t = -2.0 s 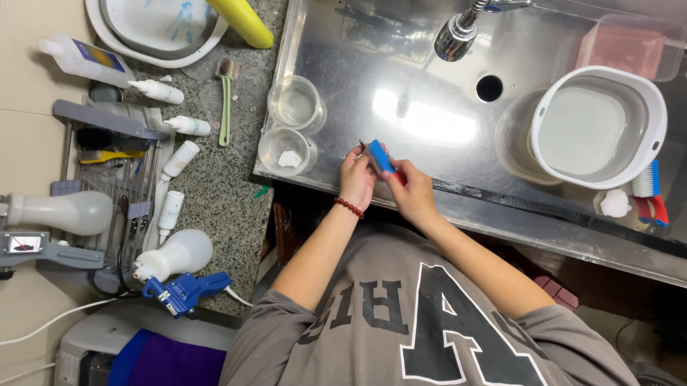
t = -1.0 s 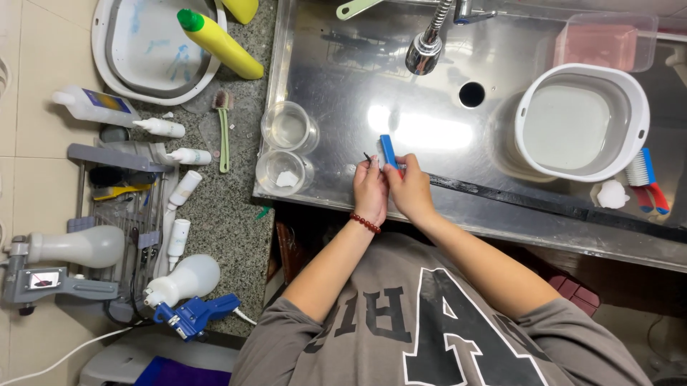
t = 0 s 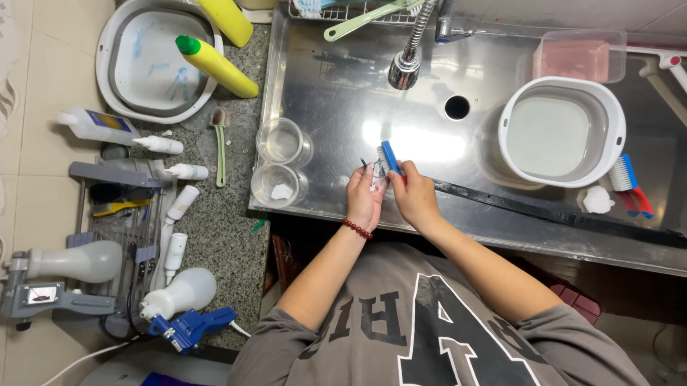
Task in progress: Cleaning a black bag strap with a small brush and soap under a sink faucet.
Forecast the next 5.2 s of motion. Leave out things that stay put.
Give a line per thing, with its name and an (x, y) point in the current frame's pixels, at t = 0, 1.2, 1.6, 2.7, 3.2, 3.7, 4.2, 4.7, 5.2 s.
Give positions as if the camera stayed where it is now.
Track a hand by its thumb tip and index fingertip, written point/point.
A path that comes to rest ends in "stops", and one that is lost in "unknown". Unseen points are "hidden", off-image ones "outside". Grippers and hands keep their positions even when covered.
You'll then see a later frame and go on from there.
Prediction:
small blue brush with red handle: (392, 163) (405, 170) (406, 162) (397, 172) (395, 169) (413, 151) (389, 164) (406, 178) (374, 186)
black bag strap: (521, 207) (532, 214) (533, 213) (531, 212) (532, 216) (538, 218) (527, 211) (521, 210) (514, 210)
left hand: (366, 166)/(374, 163) (397, 167)/(402, 153) (398, 171)/(406, 165) (388, 171)/(390, 153) (391, 170)/(393, 143) (396, 172)/(391, 144) (373, 162)/(372, 145) (356, 165)/(351, 153) (355, 186)/(359, 176)
right hand: (389, 176)/(395, 170) (408, 177)/(416, 164) (406, 178)/(411, 166) (399, 180)/(404, 170) (399, 179)/(404, 169) (413, 163)/(417, 155) (390, 183)/(392, 168) (406, 192)/(410, 178) (383, 197)/(384, 183)

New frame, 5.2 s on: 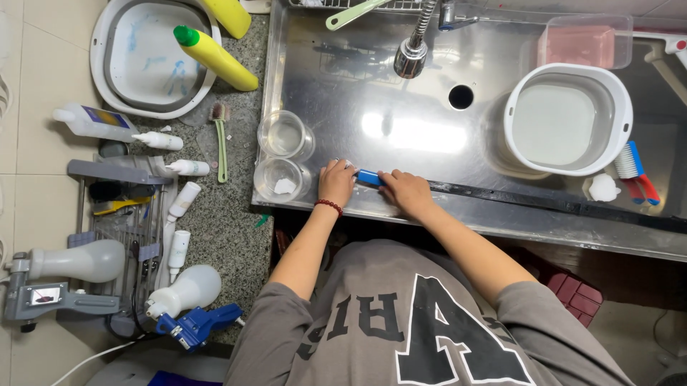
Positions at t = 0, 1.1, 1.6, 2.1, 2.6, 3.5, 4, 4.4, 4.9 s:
small blue brush with red handle: (372, 179) (446, 183) (459, 188) (446, 187) (375, 182) (358, 180) (457, 181) (447, 189) (471, 189)
black bag strap: (513, 199) (504, 192) (503, 190) (504, 191) (500, 194) (489, 192) (496, 188) (502, 191) (510, 192)
left hand: (353, 180)/(356, 170) (345, 182)/(350, 173) (345, 182)/(351, 172) (342, 181)/(348, 171) (343, 180)/(347, 169) (333, 178)/(334, 167) (324, 180)/(327, 172) (369, 186)/(372, 178) (368, 177)/(373, 168)
right hand: (381, 190)/(382, 176) (450, 192)/(455, 180) (460, 197)/(467, 183) (449, 195)/(453, 182) (381, 191)/(383, 178) (370, 189)/(365, 176) (455, 193)/(462, 180) (452, 200)/(455, 185) (474, 199)/(480, 187)

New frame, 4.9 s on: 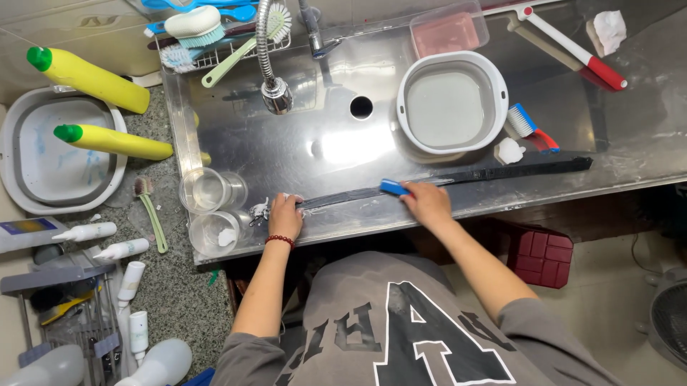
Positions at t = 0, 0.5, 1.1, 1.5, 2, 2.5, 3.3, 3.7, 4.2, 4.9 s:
small blue brush with red handle: (396, 190) (403, 193) (400, 187) (360, 197) (413, 186) (441, 175) (363, 186) (342, 200) (354, 192) (333, 205)
black bag strap: (432, 180) (435, 180) (424, 178) (421, 185) (393, 194) (385, 193) (335, 209) (323, 206) (323, 205) (318, 208)
left hand: (299, 211)/(301, 201) (328, 212)/(325, 198) (329, 208)/(326, 198) (320, 209)/(322, 205) (283, 210)/(281, 211) (271, 212)/(263, 207) (344, 227)/(334, 203) (316, 206)/(309, 212) stops
right hand: (401, 198)/(404, 185) (416, 200)/(415, 186) (407, 196)/(406, 181) (373, 203)/(370, 189) (420, 193)/(420, 180) (436, 187)/(445, 169) (377, 195)/(377, 188) (351, 204)/(350, 191) (360, 196)/(362, 185) (342, 205)/(340, 196)

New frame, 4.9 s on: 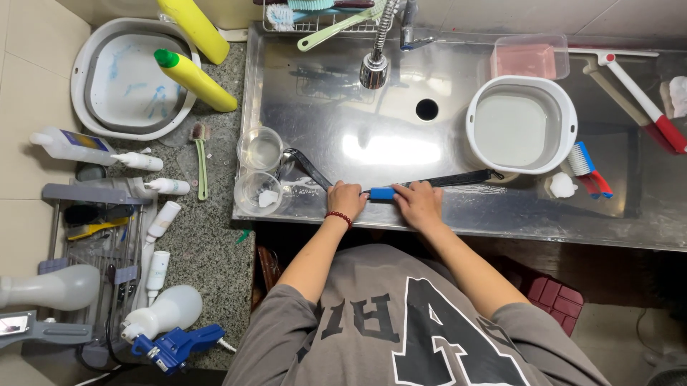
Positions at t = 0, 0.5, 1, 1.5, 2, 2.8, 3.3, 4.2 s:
small blue brush with red handle: (385, 194) (426, 188) (513, 132) (540, 105) (534, 135) (447, 186) (393, 199) (429, 193)
black bag strap: (367, 194) (374, 194) (382, 191) (385, 194) (384, 197) (387, 198) (375, 198) (382, 200)
left hand: (367, 195)/(359, 198) (367, 196)/(358, 199) (367, 201)/(376, 186) (371, 203)/(379, 192) (367, 205)/(376, 195) (377, 205)/(382, 198) (377, 205)/(377, 186) (375, 206)/(381, 196)
right hand: (396, 197)/(395, 188) (431, 192)/(432, 184) (513, 145)/(521, 132) (544, 122)/(552, 105) (535, 147)/(542, 136) (452, 194)/(458, 185) (407, 205)/(410, 195) (438, 200)/(444, 190)

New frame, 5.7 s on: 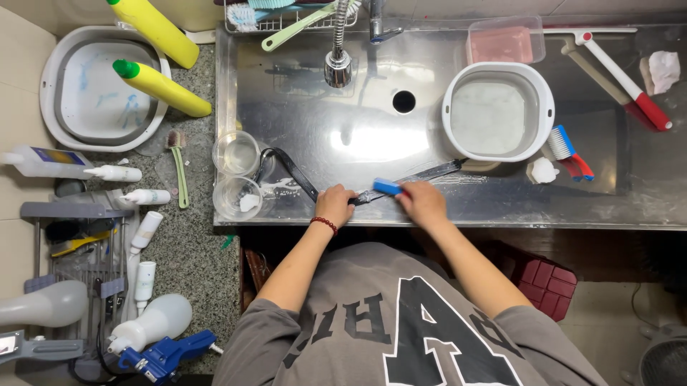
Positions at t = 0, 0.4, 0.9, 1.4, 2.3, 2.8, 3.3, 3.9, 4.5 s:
small blue brush with red handle: (391, 189) (389, 191) (432, 176) (367, 203) (364, 201) (396, 198) (407, 189) (418, 185) (429, 181)
black bag strap: (359, 200) (362, 201) (361, 198) (346, 202) (342, 202) (348, 204) (319, 211) (309, 214) (303, 217)
left hand: (352, 206)/(356, 196) (363, 211)/(355, 200) (357, 206)/(357, 195) (350, 205)/(348, 198) (346, 202)/(348, 198) (342, 203)/(344, 199) (362, 207)/(369, 188) (356, 207)/(360, 197) (352, 208)/(356, 198)
right hand: (399, 196)/(402, 185) (406, 194)/(411, 184) (428, 191)/(436, 182) (379, 206)/(380, 197) (378, 208)/(378, 198) (411, 201)/(416, 189) (412, 201)/(417, 190) (431, 192)/(438, 183) (429, 195)/(436, 186)

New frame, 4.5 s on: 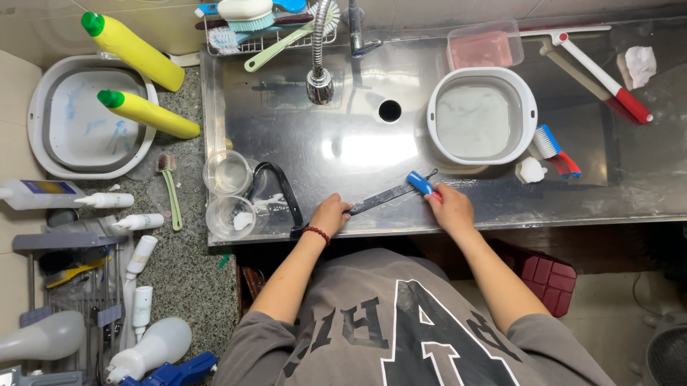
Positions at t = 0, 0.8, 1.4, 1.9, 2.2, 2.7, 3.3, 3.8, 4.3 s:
small blue brush with red handle: (423, 186) (414, 196) (420, 192) (412, 195) (414, 193) (437, 183) (380, 182) (386, 172) (376, 180)
left hand: (349, 216)/(352, 207) (389, 203)/(386, 205) (386, 204)/(387, 204) (387, 203)/(388, 205) (387, 204)/(388, 205) (395, 195)/(397, 183) (366, 176)/(371, 171) (390, 204)/(386, 184) (342, 175)/(350, 176)
right hand: (424, 199)/(430, 190) (417, 207)/(425, 199) (428, 201)/(429, 190) (429, 198)/(430, 186) (427, 198)/(430, 188) (438, 195)/(439, 190) (385, 198)/(384, 191) (394, 186)/(386, 185) (383, 196)/(381, 180)

